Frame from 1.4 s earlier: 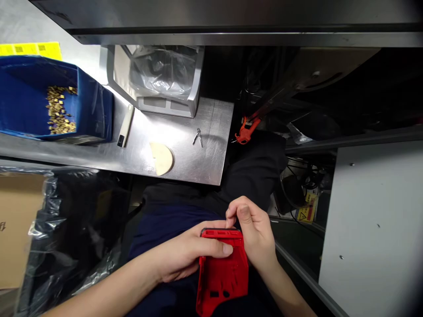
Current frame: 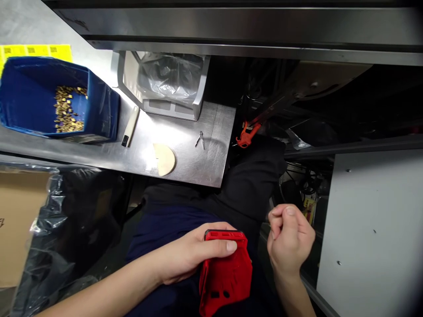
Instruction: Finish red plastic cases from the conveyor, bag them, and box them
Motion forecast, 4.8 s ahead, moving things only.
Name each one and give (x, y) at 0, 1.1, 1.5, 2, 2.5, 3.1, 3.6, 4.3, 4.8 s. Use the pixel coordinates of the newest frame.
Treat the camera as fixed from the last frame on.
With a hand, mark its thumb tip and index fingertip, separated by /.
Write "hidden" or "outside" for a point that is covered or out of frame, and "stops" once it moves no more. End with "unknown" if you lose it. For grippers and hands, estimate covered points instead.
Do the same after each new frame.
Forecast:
red plastic case with black trim: (225, 269) (227, 279) (229, 282) (228, 281) (227, 280) (227, 282) (228, 284) (215, 274) (215, 276)
left hand: (240, 247)/(244, 245) (247, 287)/(250, 269) (249, 290)/(250, 282) (248, 284)/(250, 275) (246, 281)/(250, 265) (247, 284)/(250, 269) (248, 286)/(251, 278) (211, 280)/(241, 246) (214, 280)/(243, 246)
right hand: (284, 209)/(270, 215) (242, 208)/(224, 222) (225, 222)/(222, 241) (231, 220)/(228, 239) (231, 213)/(230, 232) (229, 215)/(225, 234) (226, 219)/(226, 239) (242, 217)/(239, 226) (234, 222)/(236, 229)

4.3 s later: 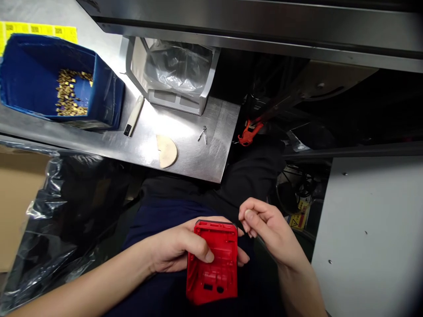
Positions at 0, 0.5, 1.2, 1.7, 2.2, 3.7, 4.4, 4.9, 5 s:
red plastic case with black trim: (214, 262) (214, 264) (193, 251) (182, 246) (194, 241) (198, 235) (193, 247) (196, 250) (196, 249)
small metal nail clipper: (203, 135) (203, 135) (203, 135) (208, 156) (215, 208) (212, 208) (207, 222) (215, 214) (238, 193)
left hand: (210, 267)/(240, 237) (214, 267)/(243, 238) (175, 277)/(210, 207) (160, 249)/(204, 203) (185, 260)/(213, 204) (196, 234)/(220, 210) (202, 247)/(216, 245) (205, 252)/(219, 240) (205, 255)/(222, 233)
right hand: (242, 209)/(239, 219) (234, 215)/(235, 222) (205, 144)/(212, 146) (208, 157)/(210, 156) (212, 217)/(210, 207) (217, 218)/(209, 208) (215, 230)/(206, 218) (225, 221)/(218, 210) (235, 205)/(233, 198)

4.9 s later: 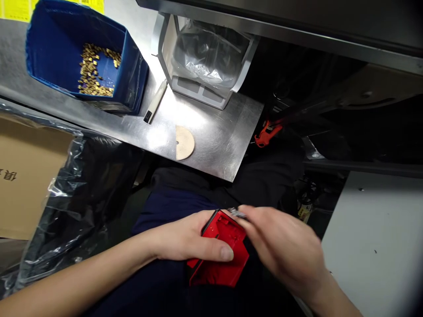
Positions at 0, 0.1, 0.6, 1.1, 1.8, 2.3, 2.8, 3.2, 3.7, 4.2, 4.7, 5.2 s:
red plastic case with black trim: (219, 248) (219, 247) (217, 225) (215, 227) (192, 211) (150, 175) (178, 178) (181, 187) (218, 197) (184, 225) (162, 215) (164, 223)
small metal nail clipper: (238, 214) (265, 197) (225, 233) (219, 232) (238, 150) (210, 140) (213, 134) stops
beige half-round polishing pad: (184, 143) (184, 143) (184, 143) (184, 143) (184, 143) (184, 143) (184, 143) (184, 143) (184, 143) (184, 143) (172, 139) (186, 230)
left hand: (235, 254)/(240, 241) (235, 257)/(242, 234) (226, 297)/(232, 204) (223, 296)/(232, 206) (172, 207)/(207, 180) (110, 145)/(185, 152) (137, 157)/(193, 154) (136, 167)/(199, 156) (200, 177)/(216, 167) (160, 202)/(198, 174) (148, 184)/(170, 179) (162, 184)/(182, 192)
right hand: (249, 223)/(241, 210) (260, 209)/(258, 200) (221, 240)/(219, 247) (214, 237)/(212, 241) (231, 151)/(238, 149) (205, 139)/(212, 140) (213, 171)/(209, 160) (193, 220)/(183, 208) (236, 175)/(230, 195) (194, 177)/(190, 201) (169, 146)/(181, 133) (189, 235)/(194, 238)

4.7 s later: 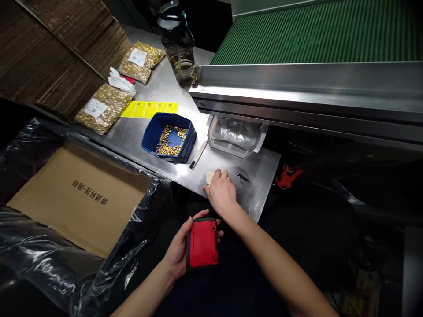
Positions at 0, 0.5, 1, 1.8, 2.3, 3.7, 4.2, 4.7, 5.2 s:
red plastic case with black trim: (202, 244) (204, 251) (206, 255) (209, 255) (208, 254) (207, 250) stops
beige half-round polishing pad: (210, 179) (221, 262) (219, 249) (223, 254) (222, 252) (219, 257) (218, 244) (206, 243) (207, 249)
left hand: (195, 216)/(208, 212) (204, 216)/(218, 225) (210, 219)/(220, 234) (211, 218)/(222, 229) (210, 217)/(221, 229) (209, 215)/(220, 226) (209, 216)/(219, 226) (211, 215)/(221, 227) (208, 213)/(219, 225)
right hand: (208, 185)/(216, 175) (225, 267)/(229, 270) (223, 262)/(228, 266) (222, 256)/(227, 261) (219, 255)/(225, 260) (217, 250)/(224, 253) (215, 247)/(222, 250) (209, 251)/(220, 252) (208, 246)/(220, 247)

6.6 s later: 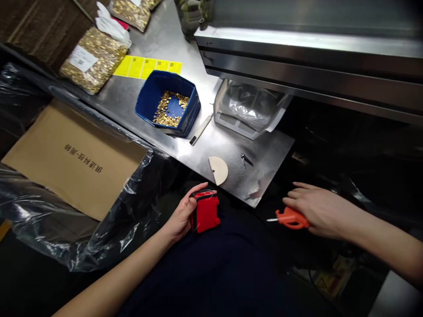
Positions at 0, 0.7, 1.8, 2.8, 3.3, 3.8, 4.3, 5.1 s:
red plastic case with black trim: (205, 211) (202, 218) (184, 212) (203, 193) (209, 187) (211, 192) (229, 203) (255, 185)
orange air blow gun: (292, 218) (240, 226) (265, 224) (292, 168) (288, 164) (292, 165) (297, 161) (297, 161)
left hand: (195, 197)/(206, 186) (203, 216)/(209, 194) (178, 197)/(202, 196) (193, 178)/(220, 189) (196, 174)/(215, 178) (201, 178)/(212, 180) (234, 206)/(226, 184) (238, 161)/(251, 158)
right hand: (304, 216)/(290, 212) (253, 234)/(256, 234) (272, 226)/(271, 221) (304, 166)/(296, 156) (302, 166)/(291, 155) (306, 169)/(305, 156) (236, 216)/(230, 194) (240, 192)/(269, 180)

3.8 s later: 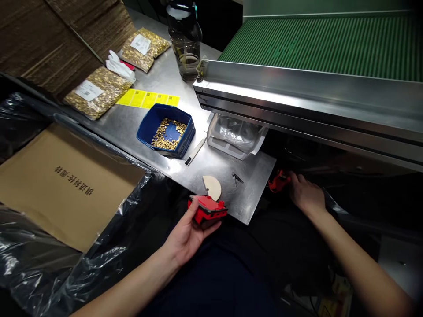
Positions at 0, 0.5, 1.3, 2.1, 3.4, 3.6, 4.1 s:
red plastic case with black trim: (208, 210) (224, 219) (247, 202) (246, 197) stops
small metal nail clipper: (237, 178) (237, 178) (239, 175) hidden (210, 151) stops
small clear plastic bag: hidden hidden hidden hidden (238, 188) (231, 174) (207, 220)
left hand: (198, 197)/(207, 198) (229, 222)/(221, 202) (231, 180)/(242, 177) unknown
right hand: (291, 185)/(288, 174) (231, 233)/(225, 212) (234, 209)/(259, 196) (268, 217)/(269, 207) (244, 178)/(254, 191) (248, 185)/(248, 189) (250, 212)/(248, 219)

